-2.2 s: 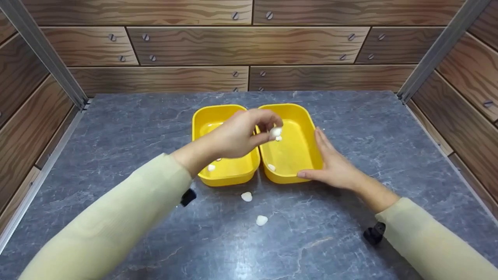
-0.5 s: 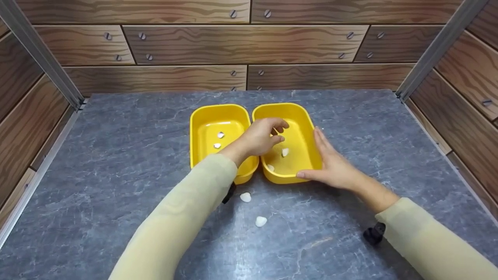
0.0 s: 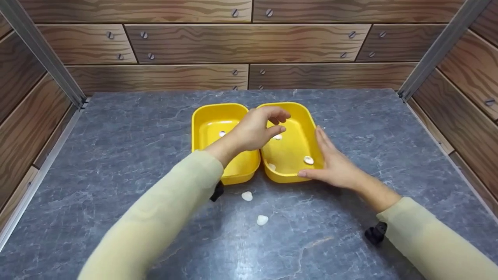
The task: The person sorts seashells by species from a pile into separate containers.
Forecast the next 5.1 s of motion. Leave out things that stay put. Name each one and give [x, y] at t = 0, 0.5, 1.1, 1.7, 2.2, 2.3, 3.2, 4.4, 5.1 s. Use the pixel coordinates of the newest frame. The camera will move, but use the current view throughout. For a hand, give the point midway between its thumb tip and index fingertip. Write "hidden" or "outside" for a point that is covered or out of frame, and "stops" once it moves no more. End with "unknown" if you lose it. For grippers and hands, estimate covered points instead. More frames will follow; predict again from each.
white seashell: [262, 220] [262, 220] [262, 220] [262, 220] [262, 220] [262, 220] [262, 220] [280, 145] [286, 127]
left hand: [294, 128] [294, 154] [283, 205] [269, 221] [270, 222] [270, 222] [270, 222] [287, 150] [293, 133]

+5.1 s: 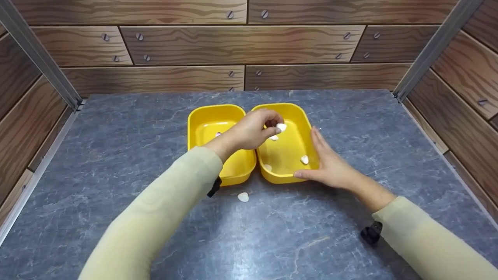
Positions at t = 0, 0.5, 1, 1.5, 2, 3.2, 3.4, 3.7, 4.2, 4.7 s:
white seashell: [281, 128] [278, 131] [272, 145] stops
left hand: [288, 134] [285, 137] [286, 132] [286, 124] [287, 132] [266, 205] [259, 208] [255, 208] [253, 208] [251, 208]

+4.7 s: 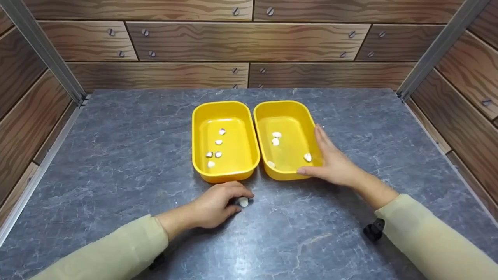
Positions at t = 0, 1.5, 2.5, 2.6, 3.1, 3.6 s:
white seashell: [244, 201] [241, 210] [244, 209] [246, 207] [258, 171] [272, 135]
left hand: [254, 204] [254, 213] [255, 212] [257, 210] [267, 175] [281, 141]

